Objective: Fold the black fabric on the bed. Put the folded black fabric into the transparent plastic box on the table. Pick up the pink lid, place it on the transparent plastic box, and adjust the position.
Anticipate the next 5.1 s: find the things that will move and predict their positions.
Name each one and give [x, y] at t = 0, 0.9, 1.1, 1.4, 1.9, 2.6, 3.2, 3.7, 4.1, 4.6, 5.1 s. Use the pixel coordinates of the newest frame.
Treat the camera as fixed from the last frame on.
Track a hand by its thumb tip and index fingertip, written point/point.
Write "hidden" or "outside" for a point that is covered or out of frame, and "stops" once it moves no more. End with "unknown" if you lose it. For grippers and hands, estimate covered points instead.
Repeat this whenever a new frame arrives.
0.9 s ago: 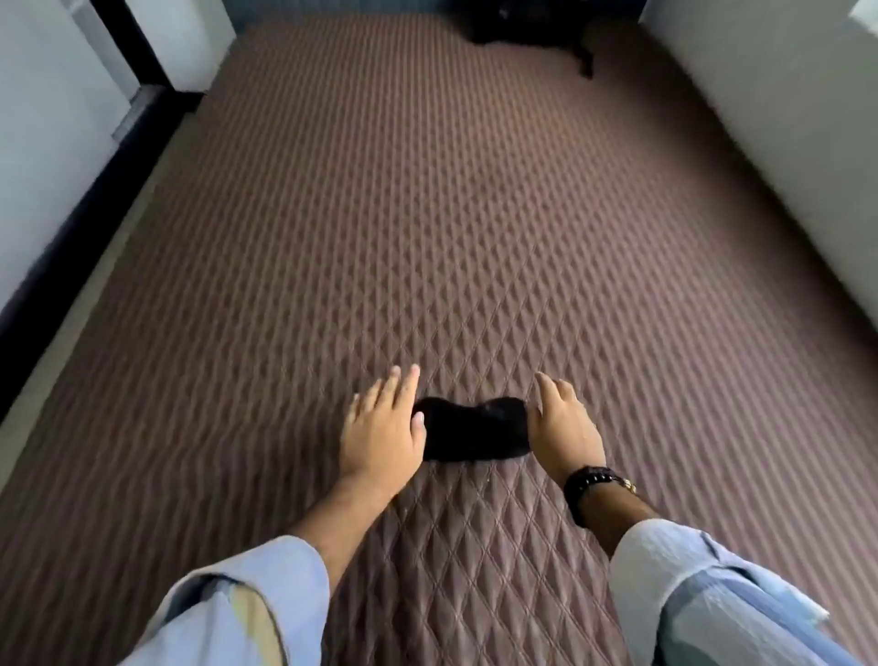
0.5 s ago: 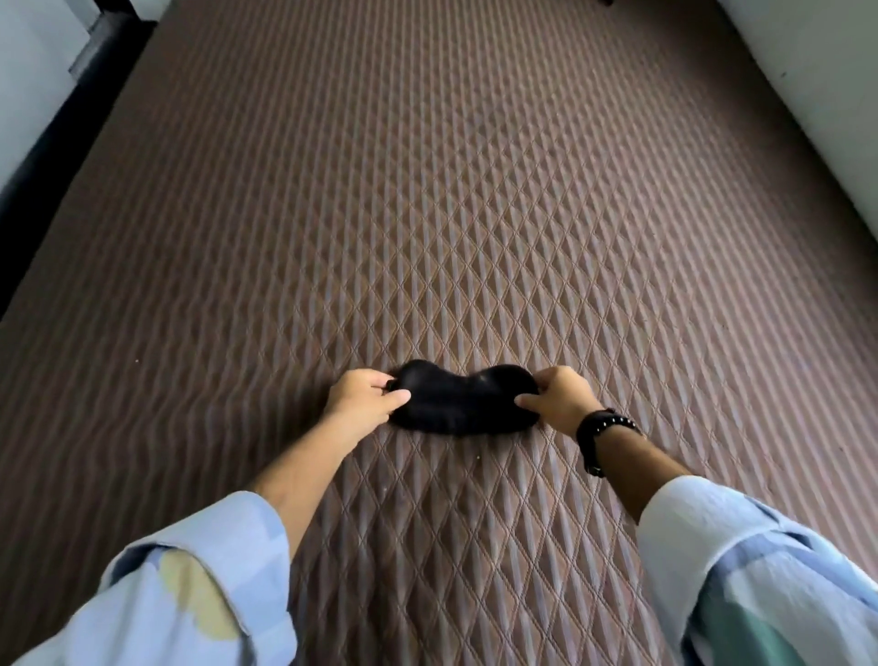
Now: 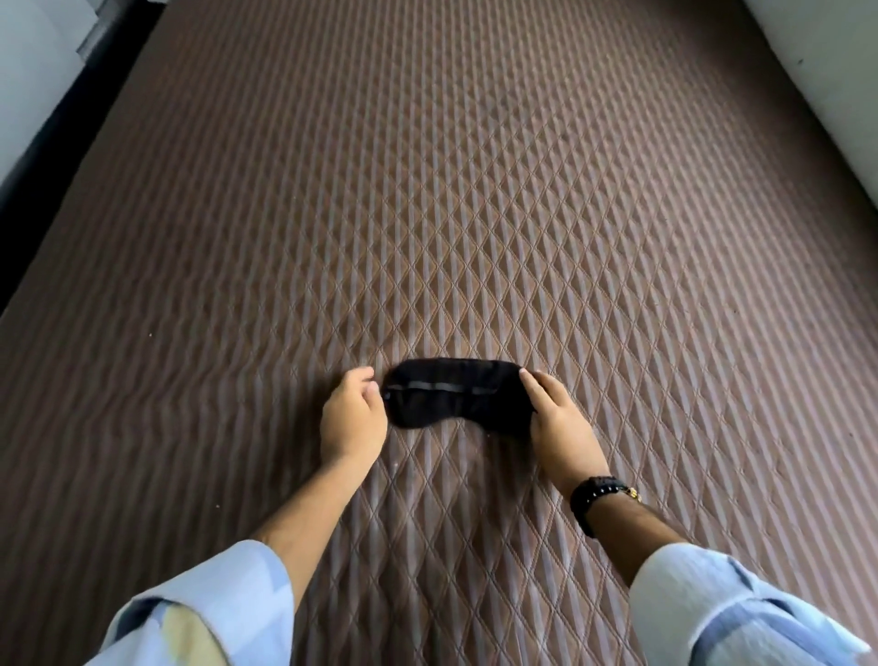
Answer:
black fabric eye mask: [458, 391] [512, 374] [512, 377] [512, 388] [567, 430] hidden hidden hidden hidden hidden hidden
left hand: [369, 387]/[371, 372] [530, 379]/[516, 367] [540, 387]/[524, 378] [510, 384]/[514, 384] [539, 430]/[534, 421] unknown
right hand: [543, 416]/[526, 369] [523, 445]/[522, 393] [521, 432]/[512, 393] [539, 385]/[533, 397] [590, 454]/[585, 443] unknown

